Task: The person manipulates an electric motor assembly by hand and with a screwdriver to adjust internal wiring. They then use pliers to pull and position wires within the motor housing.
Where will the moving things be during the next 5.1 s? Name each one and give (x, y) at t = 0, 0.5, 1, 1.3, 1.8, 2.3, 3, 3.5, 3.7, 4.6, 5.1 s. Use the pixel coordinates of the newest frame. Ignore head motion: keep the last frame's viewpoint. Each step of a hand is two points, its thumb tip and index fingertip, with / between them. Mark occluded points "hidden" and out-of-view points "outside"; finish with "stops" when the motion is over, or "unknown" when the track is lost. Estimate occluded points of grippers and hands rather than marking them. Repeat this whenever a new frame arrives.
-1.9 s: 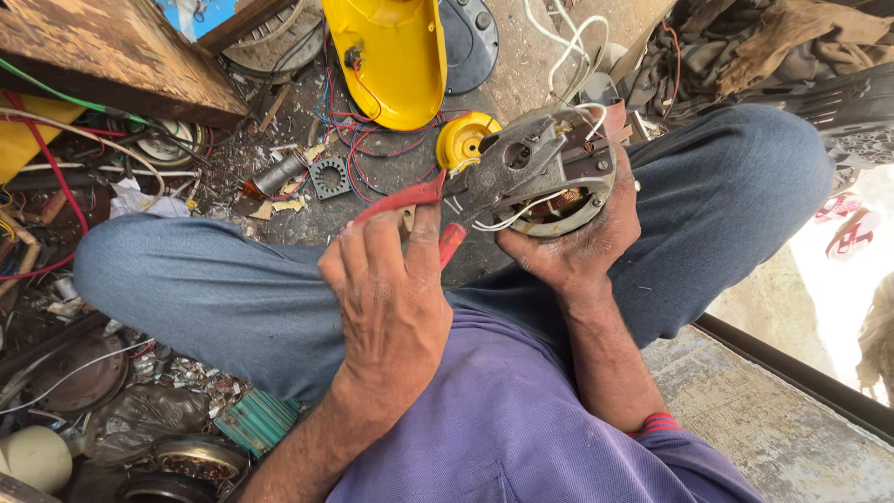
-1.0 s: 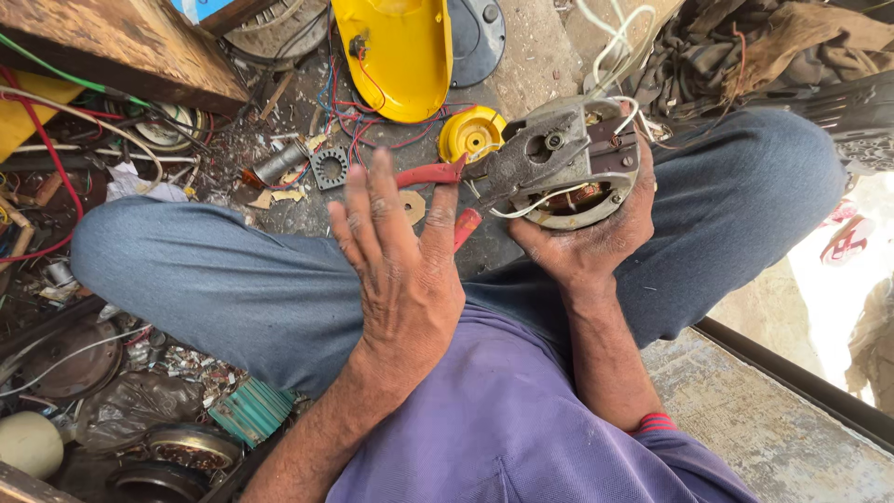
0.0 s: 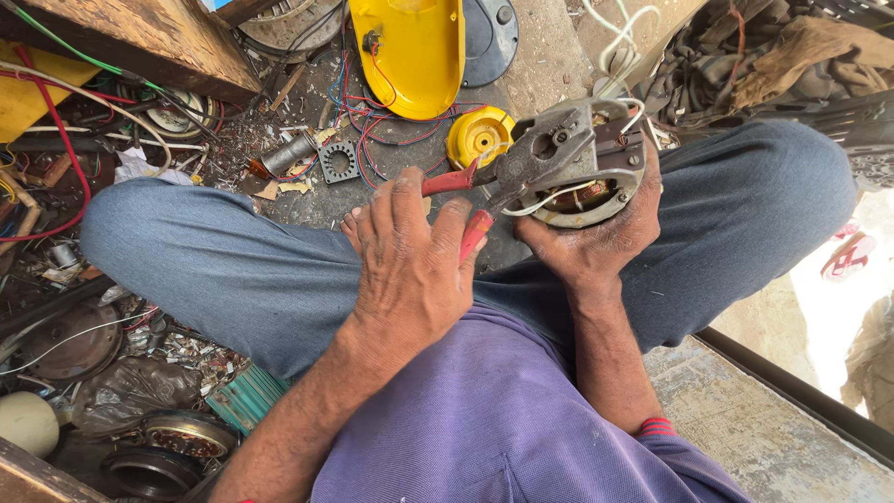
metal electric motor with white wires: (584, 163) (549, 258) (501, 241) (541, 199) (542, 192) (564, 175) (578, 174) (571, 177) (567, 178) (549, 180) (565, 179)
red-handled pliers: (486, 186) (465, 228) (369, 204) (156, 222) hidden hidden hidden hidden hidden hidden hidden
left hand: (482, 236)/(457, 204) (410, 256)/(354, 201) (348, 226)/(338, 183) (202, 205)/(188, 194) (274, 209)/(252, 200) (345, 209)/(282, 164) (527, 256)/(495, 172) (525, 256)/(489, 161) (524, 258)/(505, 172) (509, 262)/(483, 154) (519, 242)/(504, 155)
right hand: (513, 206)/(633, 126) (536, 310)/(546, 199) (500, 292)/(516, 202) (553, 233)/(540, 156) (576, 236)/(549, 153) (605, 197)/(566, 143) (599, 210)/(570, 154) (593, 212)/(567, 153) (591, 215)/(566, 154) (574, 233)/(588, 130) (589, 207)/(579, 136)

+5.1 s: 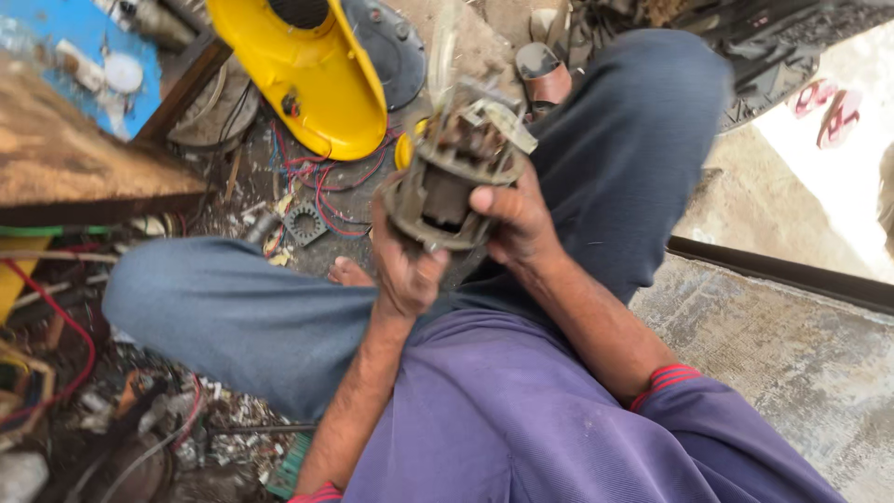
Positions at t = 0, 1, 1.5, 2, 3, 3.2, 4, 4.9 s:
metal electric motor with white wires: (458, 175) (419, 142) (416, 149) (413, 156) (393, 147) (380, 157) (382, 146) (389, 242)
round yellow plastic cap: (409, 145) (409, 145) (409, 145) (402, 153) (387, 168) (380, 195) (196, 335) hidden
left hand: (442, 250)/(406, 176) (421, 148)/(385, 123) unknown
right hand: (478, 194)/(455, 129) (416, 162)/(444, 97) unknown

